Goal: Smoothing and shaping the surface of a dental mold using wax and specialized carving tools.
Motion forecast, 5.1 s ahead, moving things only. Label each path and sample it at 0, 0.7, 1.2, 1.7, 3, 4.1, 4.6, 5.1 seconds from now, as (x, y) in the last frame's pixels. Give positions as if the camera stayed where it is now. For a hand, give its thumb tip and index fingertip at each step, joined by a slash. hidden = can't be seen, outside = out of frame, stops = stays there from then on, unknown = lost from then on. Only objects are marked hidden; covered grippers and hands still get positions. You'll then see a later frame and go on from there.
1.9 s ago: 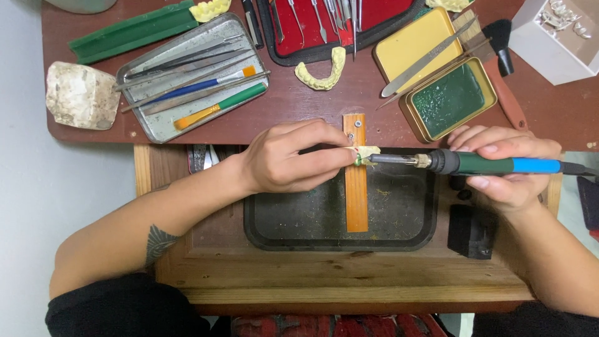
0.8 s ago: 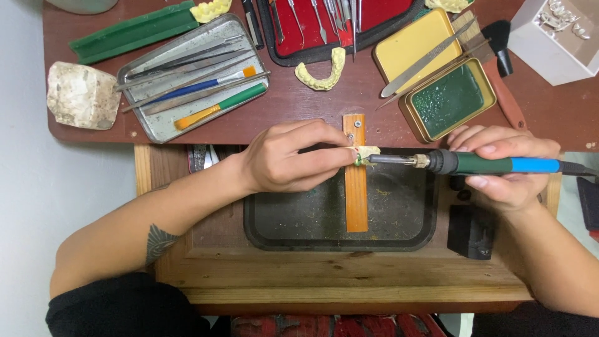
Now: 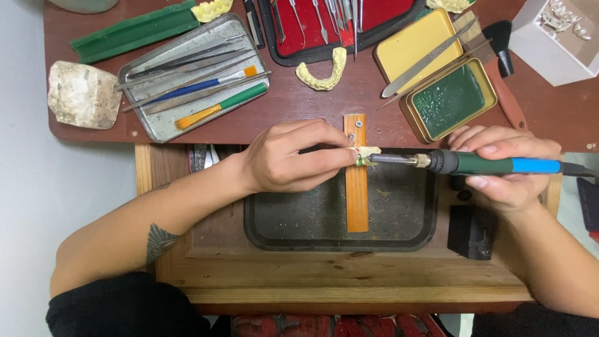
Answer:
green and blue soldering iron: (473, 164) (474, 164) (472, 165) (472, 165) (490, 155) (520, 127) (519, 127) (533, 131)
right hand: (467, 184)/(479, 154) (469, 183)/(481, 155) (467, 185)/(479, 157) (468, 185)/(479, 157) (500, 175)/(510, 145) (523, 141)/(541, 123) (524, 137)/(540, 121) (542, 142)/(554, 128)

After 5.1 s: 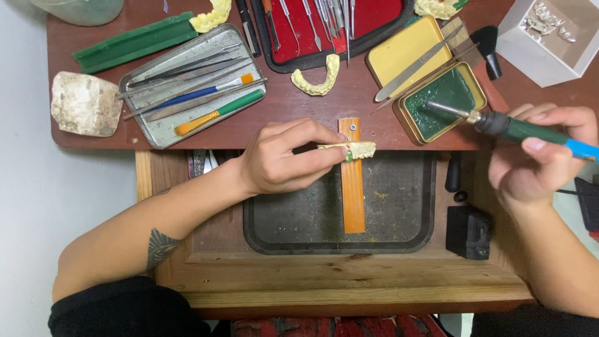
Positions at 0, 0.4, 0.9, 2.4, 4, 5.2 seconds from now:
green and blue soldering iron: (522, 131) (466, 165) (462, 162) (461, 162) (588, 139) hidden
right hand: (531, 142)/(542, 128) (464, 183)/(472, 154) (459, 181)/(468, 152) (457, 181)/(467, 153) (595, 146)/(589, 125) unknown

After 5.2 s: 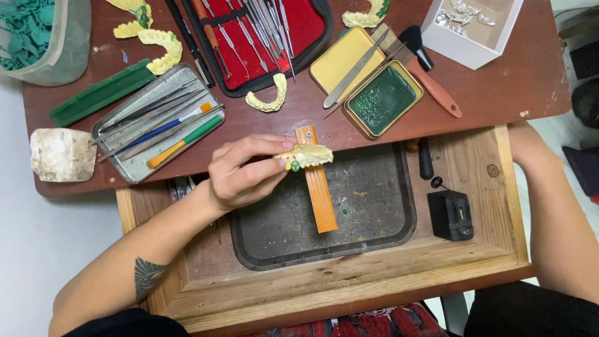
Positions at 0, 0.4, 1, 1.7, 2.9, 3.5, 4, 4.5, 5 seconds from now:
yellow dental mold with green wax tooth: (306, 156) (300, 157) (306, 173) (291, 183) (251, 161) (257, 188) stops
flat-handled metal scalpel: (357, 68) (357, 68) (357, 68) (353, 64) (351, 177) (353, 222) (343, 243) (340, 253) (333, 251)
left hand: (290, 163)/(288, 165) (285, 162)/(284, 166) (292, 177)/(292, 175) (279, 197)/(280, 195) (276, 206)/(258, 124) (282, 195)/(254, 176) (274, 200)/(249, 183) stops

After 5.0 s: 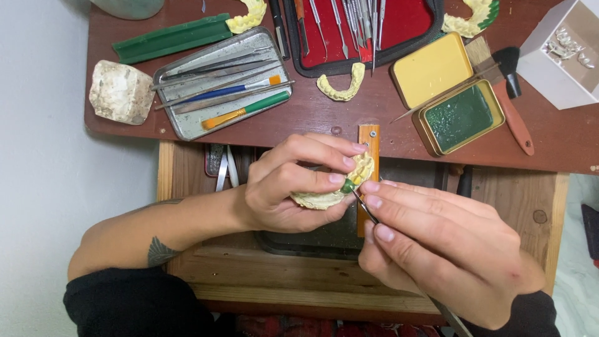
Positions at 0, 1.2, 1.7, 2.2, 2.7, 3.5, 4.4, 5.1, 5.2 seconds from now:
right hand: (362, 233)/(370, 222) (370, 247)/(366, 208) (366, 236)/(373, 220) (367, 239)/(380, 231) (366, 229)/(382, 227) (366, 235)/(376, 228) (365, 228)/(370, 209) stops

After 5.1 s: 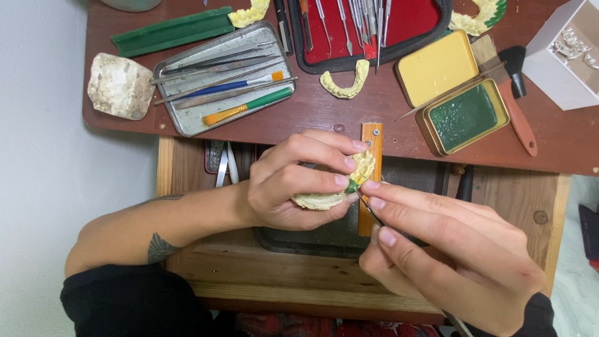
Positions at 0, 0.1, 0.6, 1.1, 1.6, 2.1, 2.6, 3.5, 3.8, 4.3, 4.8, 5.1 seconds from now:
flat-handled metal scalpel: (422, 283) (422, 282) (438, 275) (441, 271) (446, 268) (450, 263) (456, 259) (448, 261) (447, 260) (448, 259) (454, 258) (454, 261)
right hand: (375, 226)/(377, 207) (373, 227)/(375, 207) (378, 246)/(387, 223) (380, 233)/(386, 219) (378, 227)/(390, 227) (382, 224)/(391, 219) (382, 221)/(395, 217) (381, 222)/(388, 218) (380, 220)/(389, 215) (380, 219)/(391, 216) (380, 215)/(395, 216) (384, 220)/(402, 226)

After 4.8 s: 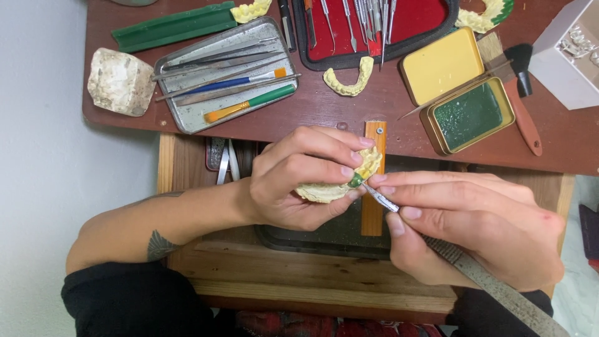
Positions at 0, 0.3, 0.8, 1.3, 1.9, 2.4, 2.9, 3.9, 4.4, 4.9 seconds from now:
flat-handled metal scalpel: (461, 259) (461, 262) (471, 258) (478, 252) (481, 253) (474, 260) (468, 271) (477, 261) (481, 258) (485, 253)
left hand: (356, 192)/(345, 174) (361, 193)/(347, 176) (363, 192)/(349, 178) (362, 191)/(350, 176) (361, 193)/(350, 176) (363, 197)/(352, 179) (361, 200)/(355, 182) stops
right hand: (385, 215)/(401, 216) (389, 220)/(407, 226) (382, 209)/(403, 219) (385, 206)/(408, 218) (385, 208)/(410, 222) (389, 236)/(400, 222) (383, 232)/(399, 227) (398, 238)/(399, 219) (391, 235)/(394, 219) (411, 237)/(398, 215)

